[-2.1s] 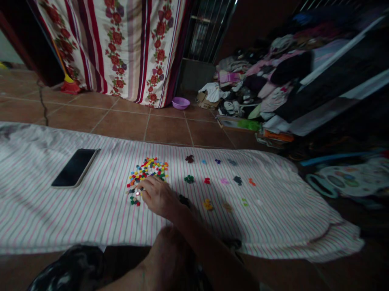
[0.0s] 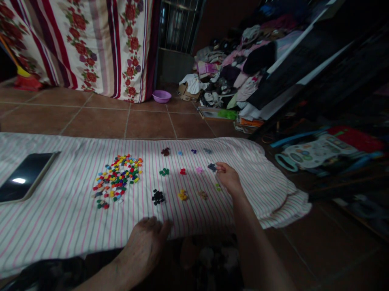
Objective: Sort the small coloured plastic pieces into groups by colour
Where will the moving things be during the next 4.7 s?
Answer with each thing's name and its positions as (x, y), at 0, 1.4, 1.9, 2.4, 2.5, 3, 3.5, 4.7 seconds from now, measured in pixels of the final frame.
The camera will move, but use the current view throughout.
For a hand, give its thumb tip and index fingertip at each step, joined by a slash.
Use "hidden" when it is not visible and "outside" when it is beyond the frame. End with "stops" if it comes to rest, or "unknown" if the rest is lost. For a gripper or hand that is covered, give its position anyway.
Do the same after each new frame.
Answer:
small grey plastic piece: hidden hidden hidden (97, 185) (103, 179) (185, 151) (216, 166) (215, 166)
left hand: (159, 235)/(167, 231) (169, 246)/(171, 231) unknown
right hand: (218, 172)/(215, 164) (106, 193)/(96, 192) (102, 194)/(96, 195) (105, 188)/(99, 187) (110, 185)/(105, 183) (185, 154)/(183, 150) (221, 167)/(217, 164) (216, 169)/(213, 165)

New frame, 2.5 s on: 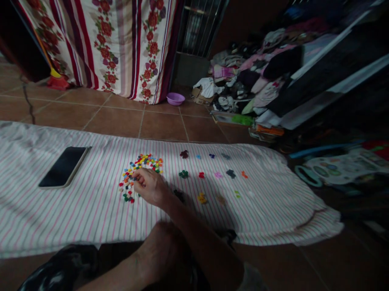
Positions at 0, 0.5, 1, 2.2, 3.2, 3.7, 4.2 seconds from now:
small grey plastic piece: (131, 176) (206, 156) (236, 173) (235, 173) hidden hidden hidden
left hand: (181, 242)/(185, 245) (179, 241)/(179, 251) (179, 238)/(181, 248) (181, 238)/(181, 249) (182, 238)/(188, 235) unknown
right hand: (137, 182)/(133, 180) (207, 158)/(204, 155) (241, 175)/(236, 171) (235, 176)/(231, 172) (139, 190)/(138, 190) (129, 201)/(130, 201) (137, 190)/(130, 189)

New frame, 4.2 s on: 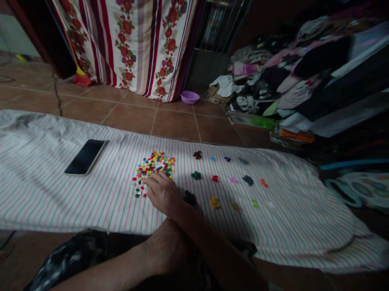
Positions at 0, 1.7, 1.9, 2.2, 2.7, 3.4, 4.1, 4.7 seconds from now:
small grey plastic piece: (142, 182) (249, 178) (252, 178) hidden hidden hidden hidden hidden
right hand: (149, 187)/(141, 185) (255, 181)/(249, 176) (258, 179)/(252, 174) (249, 172)/(244, 168) (190, 168)/(182, 165) (158, 181)/(156, 184) (156, 181)/(155, 183) (162, 180)/(157, 179)

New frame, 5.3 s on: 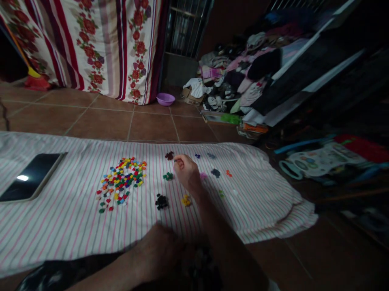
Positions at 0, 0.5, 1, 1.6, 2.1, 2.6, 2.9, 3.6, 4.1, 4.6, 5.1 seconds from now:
small grey plastic piece: (175, 161) (216, 167) (215, 169) hidden hidden hidden hidden hidden hidden hidden hidden
small grey plastic piece: hidden hidden hidden hidden hidden hidden hidden hidden (118, 187) (134, 181) (184, 163)
left hand: (177, 254)/(174, 260) (179, 250)/(176, 255) (180, 251)/(175, 258) (179, 253)/(173, 260) (180, 254)/(176, 261) (178, 255)/(173, 260) (176, 251)/(172, 254) (164, 268)/(161, 261) (169, 269)/(164, 262) (168, 256)/(170, 253) (169, 252)/(166, 256)
right hand: (178, 165)/(173, 162) (220, 167)/(217, 164) (220, 170)/(214, 167) (211, 170)/(212, 168) (212, 170)/(210, 168) (209, 166)/(208, 162) (186, 162)/(183, 159) (123, 187)/(122, 189) (121, 187)/(120, 188) (139, 181)/(137, 183) (188, 163)/(186, 165)

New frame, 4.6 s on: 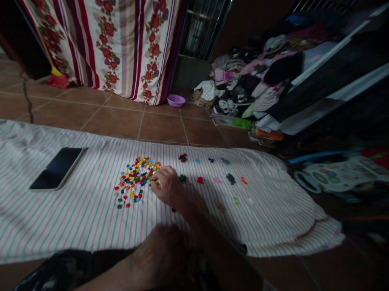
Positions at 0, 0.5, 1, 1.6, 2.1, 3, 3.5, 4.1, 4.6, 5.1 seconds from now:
small grey plastic piece: (150, 180) (200, 167) (237, 177) (234, 177) (235, 176) hidden hidden hidden hidden hidden
left hand: (183, 260)/(184, 257) (184, 256)/(182, 260) (184, 252)/(183, 256) (184, 251)/(183, 257) (184, 252)/(182, 256) (181, 249)/(180, 250) (171, 251)/(174, 248) (175, 278)/(170, 282) (178, 277)/(181, 272) unknown
right hand: (154, 181)/(153, 183) (204, 167)/(201, 169) (242, 177)/(239, 178) (237, 179)/(234, 178) (240, 177)/(235, 175) (150, 175)/(145, 174) (129, 180)/(131, 185) (125, 180)/(128, 183) stops

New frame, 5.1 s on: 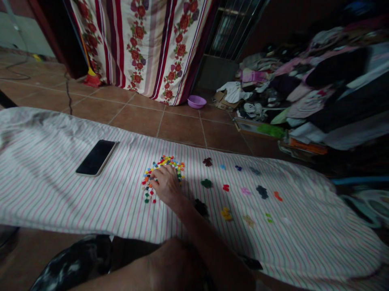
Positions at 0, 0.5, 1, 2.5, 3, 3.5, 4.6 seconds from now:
small grey plastic piece: hidden (163, 171) (168, 173) (234, 174) (255, 185) (274, 195) (268, 194)
right hand: (152, 179)/(151, 179) (165, 172)/(165, 173) (170, 174)/(170, 174) (237, 176)/(235, 176) unknown

